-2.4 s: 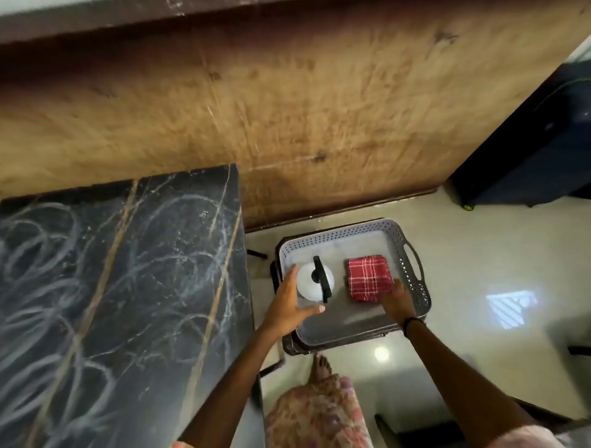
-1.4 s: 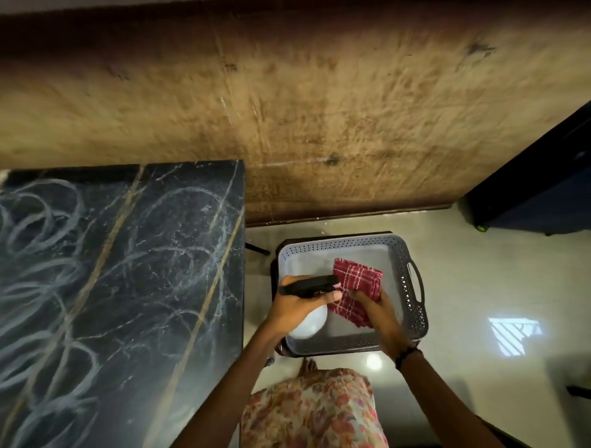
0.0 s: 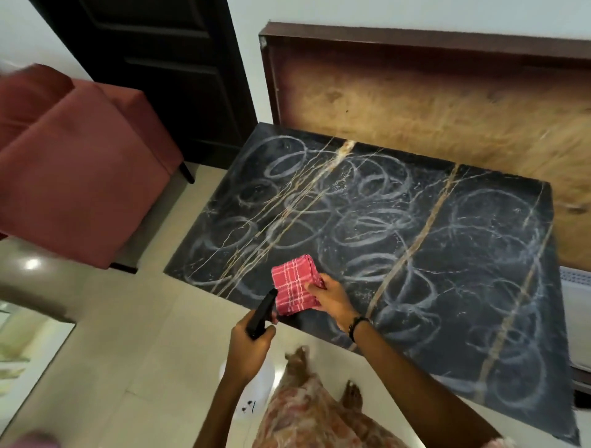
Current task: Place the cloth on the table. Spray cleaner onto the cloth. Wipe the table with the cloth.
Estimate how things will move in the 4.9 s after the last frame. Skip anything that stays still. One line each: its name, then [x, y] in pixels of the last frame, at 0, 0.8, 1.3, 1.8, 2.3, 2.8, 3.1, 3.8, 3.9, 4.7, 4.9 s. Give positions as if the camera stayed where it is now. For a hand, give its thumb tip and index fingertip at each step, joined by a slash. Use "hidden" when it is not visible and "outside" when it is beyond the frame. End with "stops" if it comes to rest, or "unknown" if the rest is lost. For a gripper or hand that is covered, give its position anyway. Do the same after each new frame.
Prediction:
red plaid cloth: [297, 285] [292, 284] [295, 285] [296, 285] [294, 284] [296, 285] [297, 287] [286, 272] [274, 264] [193, 269] [204, 260]
white spray bottle with black nozzle: [251, 360] [239, 324] [236, 320] [228, 323] [241, 305] [225, 317] [230, 305] [209, 316] [193, 311] [98, 271] [98, 264]
left hand: [270, 329]/[274, 322] [272, 310]/[275, 306] [272, 303]/[273, 301] [266, 312]/[269, 306] [277, 294]/[274, 296] [261, 304]/[262, 301] [263, 289]/[264, 287] [238, 289]/[235, 290] [218, 283]/[216, 284] [125, 258]/[127, 245] [124, 252]/[126, 245]
right hand: [305, 286]/[304, 281] [309, 288]/[316, 275] [318, 288]/[327, 275] [321, 290]/[328, 274] [310, 282]/[319, 274] [313, 289]/[328, 275] [305, 281]/[320, 274] [287, 267]/[283, 261] [275, 259]/[271, 251] [180, 288]/[190, 266] [192, 270]/[203, 256]

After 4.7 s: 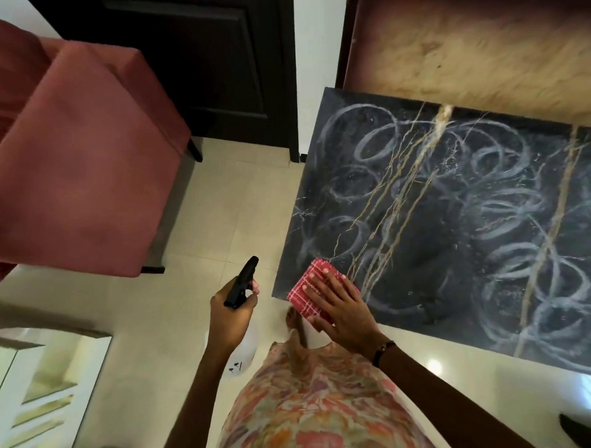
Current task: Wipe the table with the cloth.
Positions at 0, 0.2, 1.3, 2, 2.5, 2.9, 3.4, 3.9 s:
red plaid cloth: [318, 290] [324, 276] [357, 283] [359, 254] [348, 253] [307, 224] [325, 188] [347, 185]
white spray bottle with black nozzle: [235, 323] [228, 313] [246, 290] [256, 274] [270, 256] [270, 243] [273, 230] [279, 215]
left hand: [252, 296]/[260, 283] [248, 289]/[255, 281] [265, 270]/[273, 264] [274, 256]/[282, 249] [285, 240]/[294, 232] [285, 226]/[293, 218] [287, 216]/[294, 206] [293, 202]/[301, 192]
right hand: [312, 316]/[309, 286] [317, 291]/[316, 269] [348, 299]/[352, 273] [348, 266]/[354, 243] [342, 274]/[339, 247] [296, 241]/[296, 223] [314, 201]/[317, 185] [340, 199]/[340, 181]

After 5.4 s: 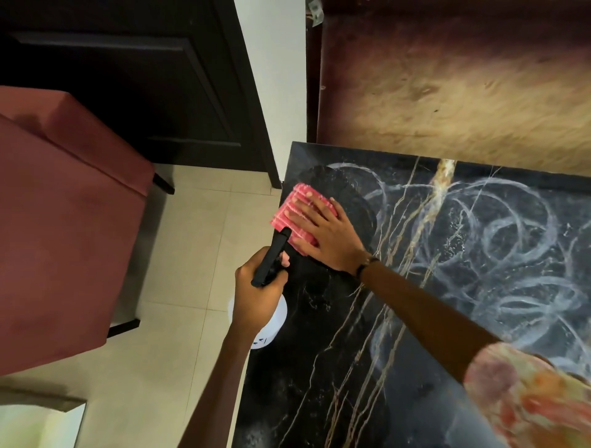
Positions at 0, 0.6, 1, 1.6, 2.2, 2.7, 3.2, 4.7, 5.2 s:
red plaid cloth: [303, 216] [300, 179] [316, 155] [365, 159] [390, 164] [438, 166] [458, 211] [378, 340] [365, 350]
white spray bottle with black nozzle: [260, 297] [265, 289] [262, 290] [266, 296] [315, 295] [353, 291] [358, 317] outside outside
left hand: [281, 270]/[288, 261] [284, 263]/[292, 253] [290, 263]/[294, 256] [288, 273]/[296, 263] [333, 272]/[338, 258] [372, 269]/[380, 257] [371, 293]/[379, 283] [395, 440]/[404, 441] outside
right hand: [299, 239]/[294, 211] [293, 199]/[291, 172] [301, 168]/[307, 142] [348, 166]/[357, 142] [373, 178]/[380, 150] [419, 177]/[427, 152] [445, 226]/[446, 199] [376, 373]/[364, 336] [358, 383]/[351, 342]

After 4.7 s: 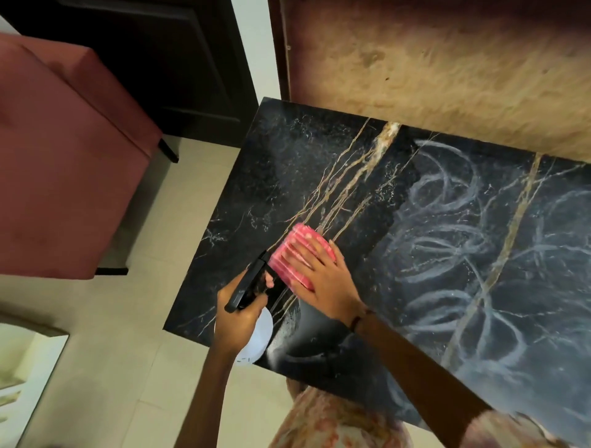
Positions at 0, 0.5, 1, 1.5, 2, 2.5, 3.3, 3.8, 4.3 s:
red plaid cloth: [301, 256] [288, 263] [301, 283] [295, 309] [368, 338] [420, 377] [422, 330] [440, 287] [451, 252]
white spray bottle with black nozzle: [245, 314] [220, 370] [198, 401] [176, 425] [202, 415] [269, 438] [368, 429] [380, 393] [357, 314]
left hand: [270, 289]/[274, 285] [248, 343]/[251, 328] [227, 369]/[229, 365] [204, 394]/[209, 393] [228, 387]/[231, 389] [302, 408]/[312, 400] [377, 385]/[421, 401] [399, 365]/[412, 357] [379, 297]/[390, 289]
right hand: [293, 281]/[291, 253] [276, 286]/[279, 257] [284, 304]/[292, 273] [278, 331]/[285, 299] [357, 357]/[361, 322] [407, 402]/[409, 362] [410, 354]/[408, 319] [425, 306]/[425, 273] [436, 271]/[439, 243]

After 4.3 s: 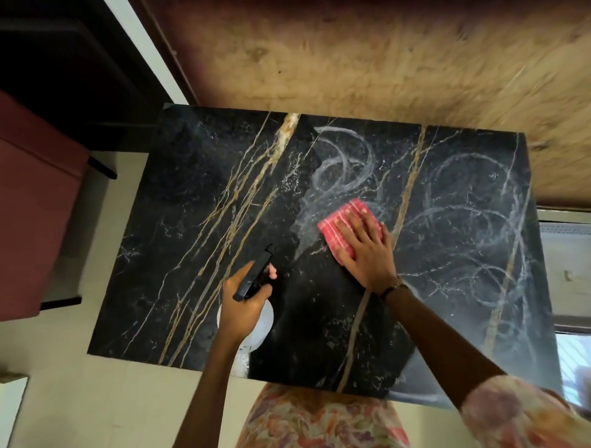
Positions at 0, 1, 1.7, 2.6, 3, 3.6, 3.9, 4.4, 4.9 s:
red plaid cloth: [350, 229] [347, 194] [342, 123] [343, 168] [369, 130] [393, 138] [446, 167] [426, 216] [399, 244]
white spray bottle with black nozzle: [247, 303] [247, 215] [245, 189] [251, 192] [290, 205] [340, 203] [352, 209] [363, 243] [372, 289]
left hand: [269, 284]/[276, 275] [267, 202]/[277, 193] [267, 176]/[275, 167] [274, 177]/[282, 171] [307, 192]/[319, 182] [358, 188]/[364, 179] [369, 195]/[378, 187] [380, 225]/[389, 217] [387, 269]/[398, 258]
right hand: [338, 248]/[341, 222] [337, 212]/[339, 186] [328, 132]/[337, 113] [334, 185]/[334, 162] [356, 140]/[360, 122] [382, 151]/[383, 134] [435, 182]/[437, 160] [419, 236]/[416, 212] [392, 267]/[388, 238]

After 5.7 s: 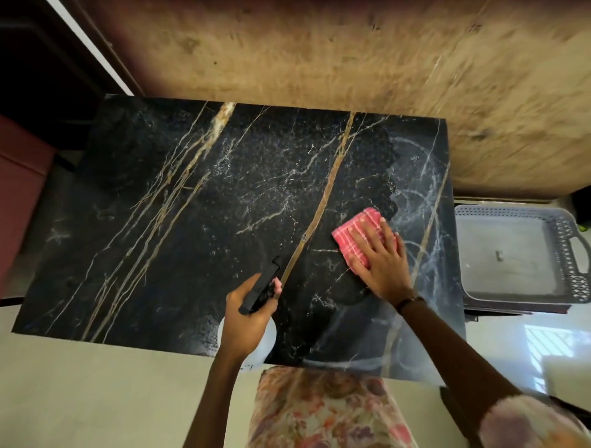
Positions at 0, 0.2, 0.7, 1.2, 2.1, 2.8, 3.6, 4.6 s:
red plaid cloth: [364, 238] [322, 257] [321, 289] [333, 307] [424, 357] [439, 271] [392, 243] [404, 143]
white spray bottle with black nozzle: [249, 320] [243, 341] [225, 382] [219, 412] [327, 405] [375, 370] [361, 270] [375, 166]
left hand: [278, 296]/[284, 291] [271, 316]/[278, 310] [256, 356]/[263, 351] [253, 380]/[257, 378] [353, 380]/[362, 371] [388, 342]/[405, 334] [386, 250]/[391, 245] [395, 153]/[402, 147]
right hand: [352, 256]/[356, 231] [309, 279]/[312, 251] [304, 308]/[312, 280] [314, 329]/[321, 298] [423, 388]/[412, 355] [432, 292]/[427, 263] [389, 264]/[382, 238] [395, 156]/[395, 138]

